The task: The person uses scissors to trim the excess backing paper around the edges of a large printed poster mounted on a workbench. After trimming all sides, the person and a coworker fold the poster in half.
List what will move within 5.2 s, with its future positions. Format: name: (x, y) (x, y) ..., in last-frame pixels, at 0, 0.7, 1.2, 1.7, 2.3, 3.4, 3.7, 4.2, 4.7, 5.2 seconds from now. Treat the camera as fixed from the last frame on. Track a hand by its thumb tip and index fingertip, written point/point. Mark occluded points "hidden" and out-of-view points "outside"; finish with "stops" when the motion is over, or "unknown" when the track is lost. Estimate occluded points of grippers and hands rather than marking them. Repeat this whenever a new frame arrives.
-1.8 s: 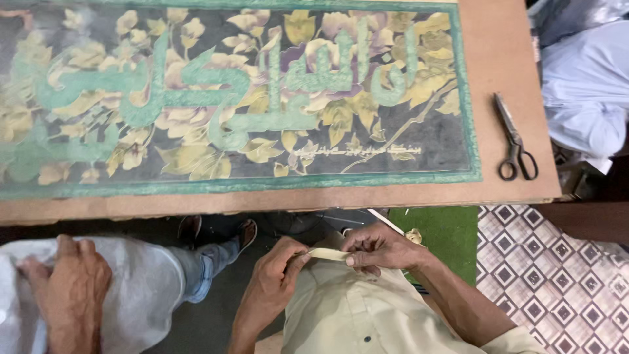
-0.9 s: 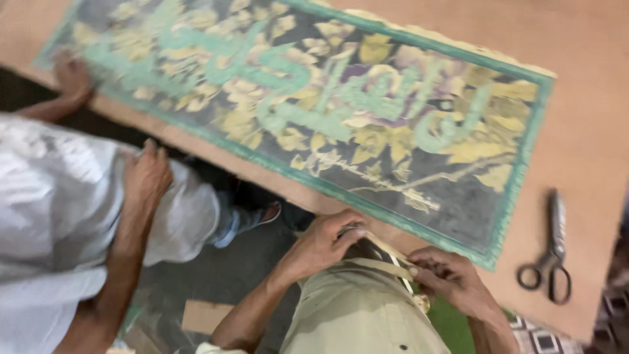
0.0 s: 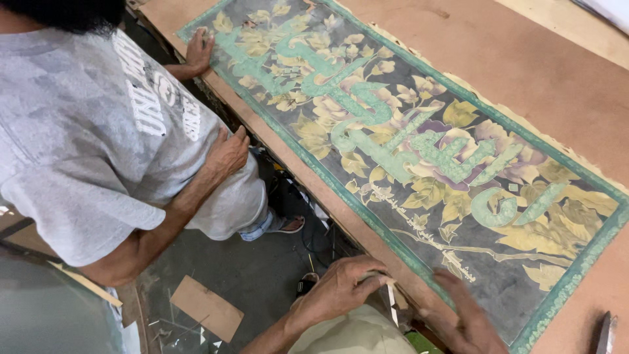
large metal scissors: (606, 334) (606, 334) outside outside outside outside outside outside outside outside
yellowish paper strip: (385, 280) (367, 270) (339, 282) (379, 292) hidden hidden hidden hidden hidden hidden
left hand: (383, 282)/(383, 269) (360, 293)/(368, 281) (330, 305)/(325, 292) (370, 322)/(356, 303) (573, 298)/(547, 259) outside outside outside outside outside/(627, 206)
right hand: (432, 313)/(439, 279) outside outside outside outside outside outside outside outside outside

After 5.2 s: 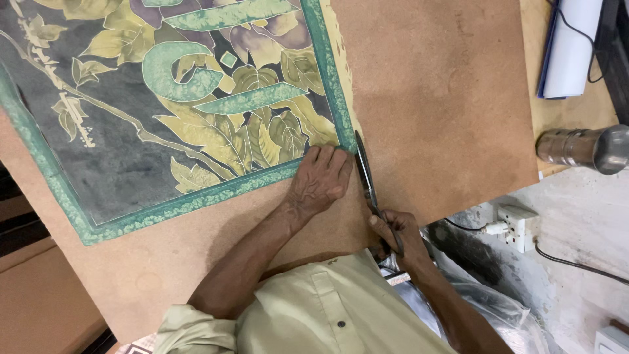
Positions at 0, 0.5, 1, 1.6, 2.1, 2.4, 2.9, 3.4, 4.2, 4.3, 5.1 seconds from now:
large metal scissors: (370, 192) (368, 178) (367, 168) (365, 151) (363, 145) (361, 136) (360, 129) (361, 127) (353, 105) (354, 104) (346, 84)
right hand: (370, 216)/(376, 236) (369, 204)/(376, 221) (367, 191)/(375, 212) (366, 174)/(375, 195) (358, 169)/(371, 188) (359, 157)/(370, 178) (353, 151)/(368, 172) (359, 151)/(366, 173) (351, 126)/(357, 152) (351, 124)/(357, 150) (340, 106)/(352, 132)

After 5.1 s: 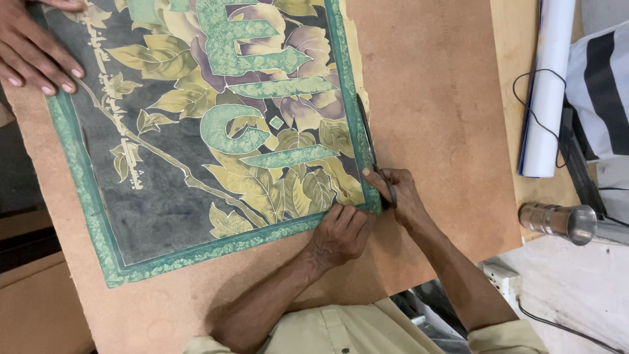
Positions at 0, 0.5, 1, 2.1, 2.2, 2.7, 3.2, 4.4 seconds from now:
large metal scissors: (372, 153) (370, 137) (368, 125) (365, 98) (364, 92) (361, 83) (358, 74) (354, 46)
right hand: (367, 171)/(373, 193) (368, 154)/(372, 176) (365, 138)/(369, 164) (359, 111)/(367, 139) (359, 107)/(367, 135) (354, 97)/(362, 125) (348, 89)/(360, 116) (348, 52)/(352, 84)

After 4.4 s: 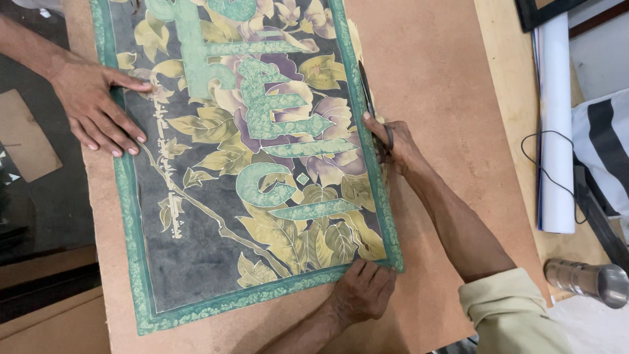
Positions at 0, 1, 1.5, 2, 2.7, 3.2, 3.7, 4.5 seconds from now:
large metal scissors: (371, 112) (465, 242) (524, 277) outside (84, 302) (80, 303) (59, 247) outside
ragged yellowish paper strip: (380, 120) (394, 104) outside outside outside (7, 302) (7, 302) hidden
left hand: (388, 282)/(390, 270) (386, 142)/(390, 132) outside outside outside outside outside outside
right hand: (366, 118)/(370, 143) (449, 257)/(456, 277) (490, 292)/(485, 304) outside (99, 321)/(124, 316) (101, 324)/(121, 321) (79, 281)/(103, 281) outside

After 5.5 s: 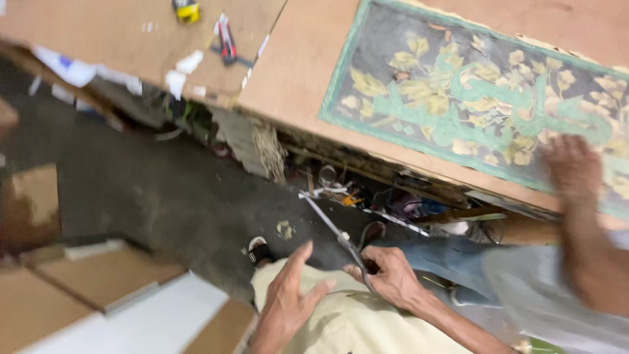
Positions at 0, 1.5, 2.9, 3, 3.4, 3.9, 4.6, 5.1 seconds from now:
large metal scissors: (344, 239) (291, 4) outside stops
floral calligraphy poster: (501, 98) (501, 98) (428, 95) (422, 73) (415, 58) (417, 66) (465, 89) (476, 85)
left hand: (329, 284)/(307, 246) (288, 4)/outside (367, 34)/(345, 21) (370, 25)/(354, 5) outside (374, 9)/outside (412, 15)/(410, 7) (491, 4)/outside
right hand: (349, 272)/(366, 273) (334, 160)/(343, 163) unknown

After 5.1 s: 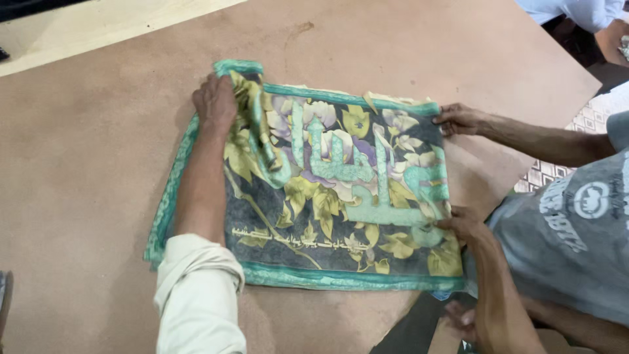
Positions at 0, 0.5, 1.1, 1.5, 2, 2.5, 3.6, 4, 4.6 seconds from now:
floral calligraphy poster: (319, 187) (315, 180) (340, 191) (367, 195) (362, 212) (376, 207) stops
left hand: (231, 91)/(228, 80) (266, 164)/(240, 117) (264, 236)/(224, 223) (271, 244)/(228, 237) (262, 281)/(222, 270) outside outside outside outside
right hand: (434, 222)/(435, 215) (449, 277)/(458, 279) (430, 265)/(421, 257) (421, 282)/(412, 267) (430, 289)/(410, 281) outside outside outside outside

